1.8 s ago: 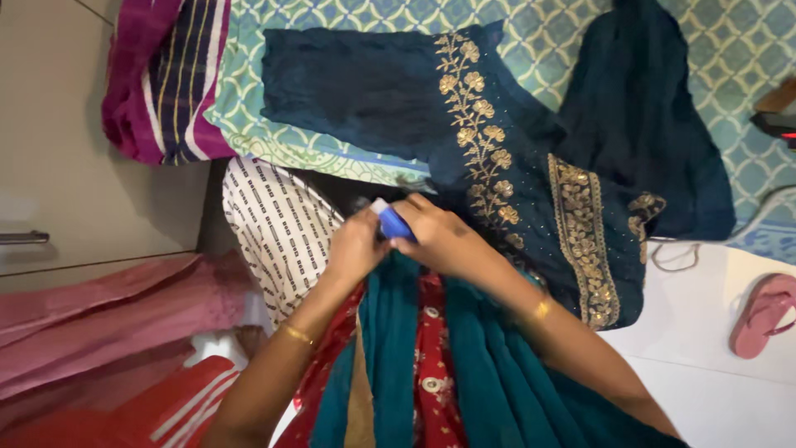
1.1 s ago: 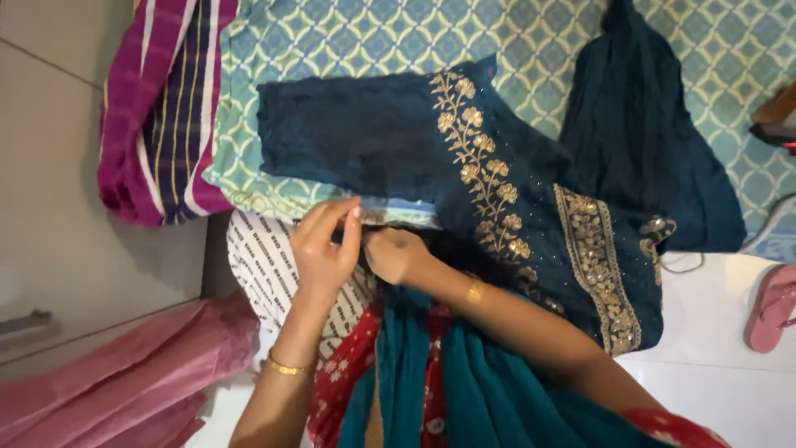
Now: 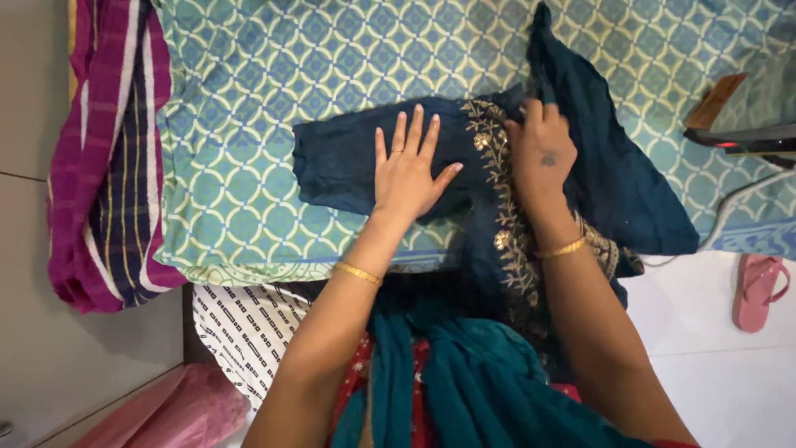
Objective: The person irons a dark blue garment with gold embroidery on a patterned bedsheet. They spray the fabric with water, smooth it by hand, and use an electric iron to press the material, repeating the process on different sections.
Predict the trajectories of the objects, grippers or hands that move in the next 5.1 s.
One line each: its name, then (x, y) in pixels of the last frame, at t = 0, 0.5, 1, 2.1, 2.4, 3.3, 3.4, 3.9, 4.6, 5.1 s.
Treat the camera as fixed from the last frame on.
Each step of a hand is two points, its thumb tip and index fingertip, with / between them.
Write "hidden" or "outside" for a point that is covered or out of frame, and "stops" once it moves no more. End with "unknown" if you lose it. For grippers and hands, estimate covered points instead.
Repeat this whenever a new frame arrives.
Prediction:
dark blue garment with gold embroidery: (504, 187) (516, 182) (507, 180) (508, 176) (504, 176) (510, 179) (507, 178) (507, 180) (512, 202) (528, 199)
black, red and yellow electric iron: (746, 127) (746, 127) (746, 127) (746, 127) (746, 127) (746, 127) (746, 127) (746, 127) (746, 127) outside
left hand: (458, 169)/(435, 118) (315, 145)/(299, 144) (319, 142)/(308, 147) (302, 188)/(253, 126) (280, 172)/(272, 161) (315, 181)/(276, 130) (316, 184)/(277, 132) (313, 166)/(270, 124) (304, 153)/(286, 128) (307, 152)/(290, 127)
right hand: (511, 126)/(525, 108) (425, 164)/(441, 120) (426, 155)/(427, 125) (403, 182)/(423, 117) (401, 180)/(421, 117) (403, 178)/(423, 116) (403, 177)/(423, 116) (403, 178)/(422, 115) (494, 158)/(484, 133) outside

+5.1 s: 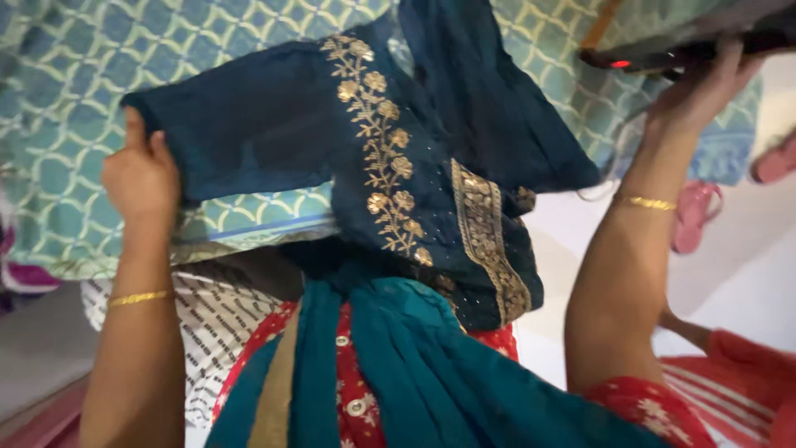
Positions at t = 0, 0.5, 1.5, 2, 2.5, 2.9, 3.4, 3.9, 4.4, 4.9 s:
dark blue garment with gold embroidery: (392, 149) (362, 111) stops
black, red and yellow electric iron: (690, 37) (482, 78) (174, 120) (133, 122) (129, 168) (109, 149) (110, 153) (103, 149) (113, 143) (125, 141)
left hand: (158, 138)/(129, 111) (137, 144)/(105, 116) (40, 202)/(7, 175) (33, 238)/outside (36, 233)/outside (36, 235)/outside (34, 236)/outside (3, 241)/outside (2, 232)/(53, 189) (41, 250)/(60, 217)
right hand: (734, 42)/(760, 27) (524, 71)/(539, 50) (140, 100)/(194, 89) (65, 82)/(110, 96) (69, 132)/(115, 144) (48, 107)/(89, 116) (48, 113)/(87, 120) (46, 111)/(86, 118) (51, 105)/(91, 113) (59, 104)/(104, 115)

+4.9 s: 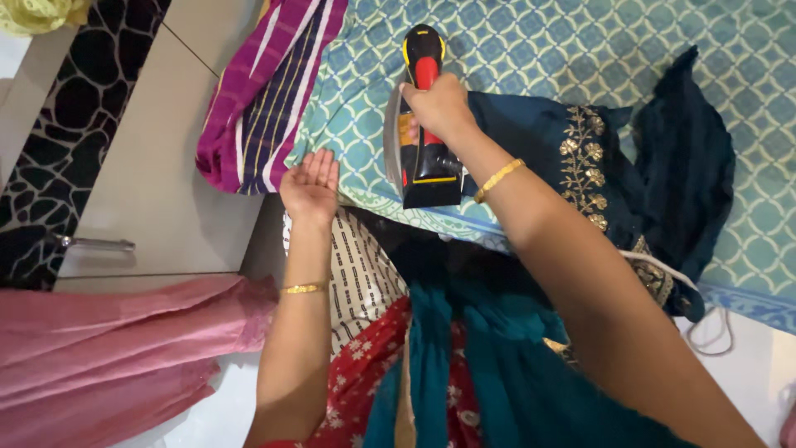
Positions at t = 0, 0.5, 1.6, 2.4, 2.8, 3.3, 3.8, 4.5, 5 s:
black, red and yellow electric iron: (422, 124) (422, 124) (426, 124) (429, 120) (427, 120) (443, 109) (444, 158) (453, 190) (449, 183)
left hand: (294, 167)/(312, 152) (336, 158)/(322, 130) (322, 151)/(317, 118) (303, 149)/(323, 111) (290, 201)/(291, 153) (346, 153)/(333, 127) (325, 172)/(317, 138) stops
right hand: (402, 86)/(414, 103) (401, 86)/(414, 104) (406, 84)/(420, 99) (410, 85)/(426, 93) (411, 86)/(426, 90) (435, 62)/(440, 47) (452, 145)/(447, 121) (463, 173)/(468, 160) (461, 169)/(465, 150)

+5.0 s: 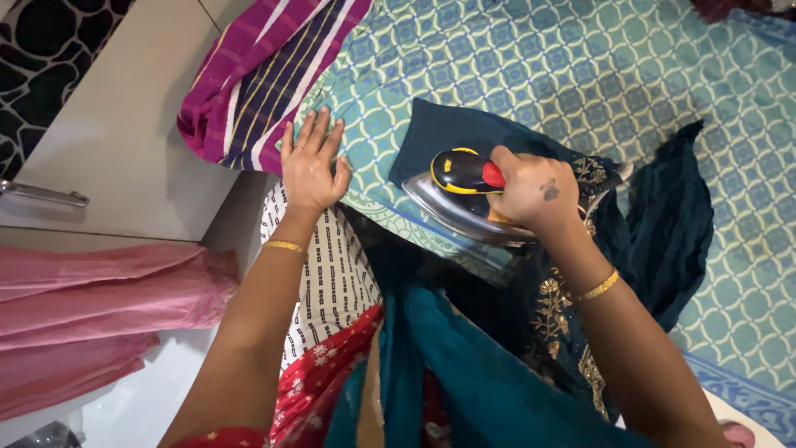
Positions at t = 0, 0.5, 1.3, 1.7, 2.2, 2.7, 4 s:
dark blue garment with gold embroidery: (553, 249) (553, 249) (578, 249) (582, 249) (575, 264) stops
black, red and yellow electric iron: (475, 197) (494, 170) (524, 126) (513, 177) (497, 204) (529, 181) (564, 172)
left hand: (341, 158)/(341, 122) (345, 154)/(345, 119) (541, 295)/(513, 283) (540, 304)/(512, 307) (412, 255)/(409, 260) (397, 161)/(409, 124) (398, 166)/(409, 133)
right hand: (490, 184)/(499, 167) (508, 164)/(521, 139) (524, 108)/(543, 84) (515, 172)/(521, 145) (499, 197)/(514, 176) (542, 157)/(564, 147) (586, 145)/(608, 138)

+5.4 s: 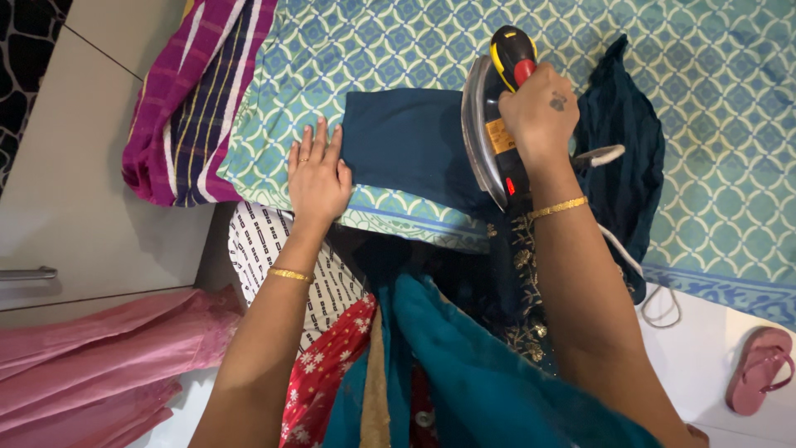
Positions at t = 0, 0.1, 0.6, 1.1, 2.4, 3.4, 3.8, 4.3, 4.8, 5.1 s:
black, red and yellow electric iron: (502, 124) (503, 125) (502, 123) (502, 123) (496, 123) (426, 144) (416, 115) (447, 179) (443, 176) (435, 115)
left hand: (340, 163)/(338, 128) (340, 163)/(338, 128) (340, 163)/(337, 127) (341, 163)/(337, 127) (339, 164)/(335, 129) (286, 167)/(290, 143) stops
right hand: (512, 94)/(536, 81) (511, 94)/(535, 81) (513, 93)/(536, 80) (514, 94)/(535, 79) (501, 96)/(522, 75) (430, 128)/(443, 103) (415, 94)/(428, 69) (449, 177)/(450, 148) (448, 165)/(464, 142) (436, 93)/(449, 69)

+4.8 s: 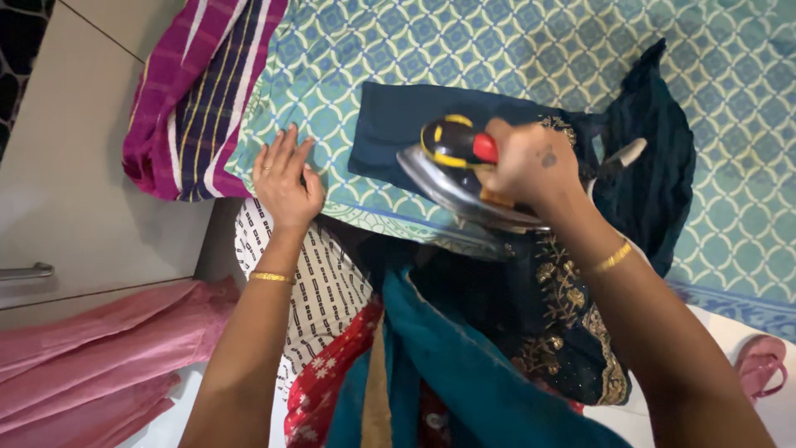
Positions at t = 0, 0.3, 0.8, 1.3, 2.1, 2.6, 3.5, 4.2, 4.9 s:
dark blue garment with gold embroidery: (547, 230) (547, 230) (547, 230) (547, 230) (547, 230) (580, 215) (570, 210) (577, 196) (558, 185)
black, red and yellow electric iron: (473, 177) (465, 112) (444, 133) (426, 164) (463, 17) stops
left hand: (307, 165)/(311, 140) (304, 166)/(309, 140) (305, 168)/(308, 141) (301, 168)/(304, 143) (319, 172)/(321, 144) (356, 175)/(352, 133) (360, 139)/(353, 136) (390, 148)/(395, 125) (364, 164)/(351, 113)
right hand: (478, 166)/(496, 142) (467, 88)/(482, 63) (442, 119)/(448, 91) (426, 155)/(440, 129) (447, 8)/outside (535, 244)/(545, 219) (574, 104)/(586, 97) (495, 126)/(493, 107) (452, 156)/(476, 106)

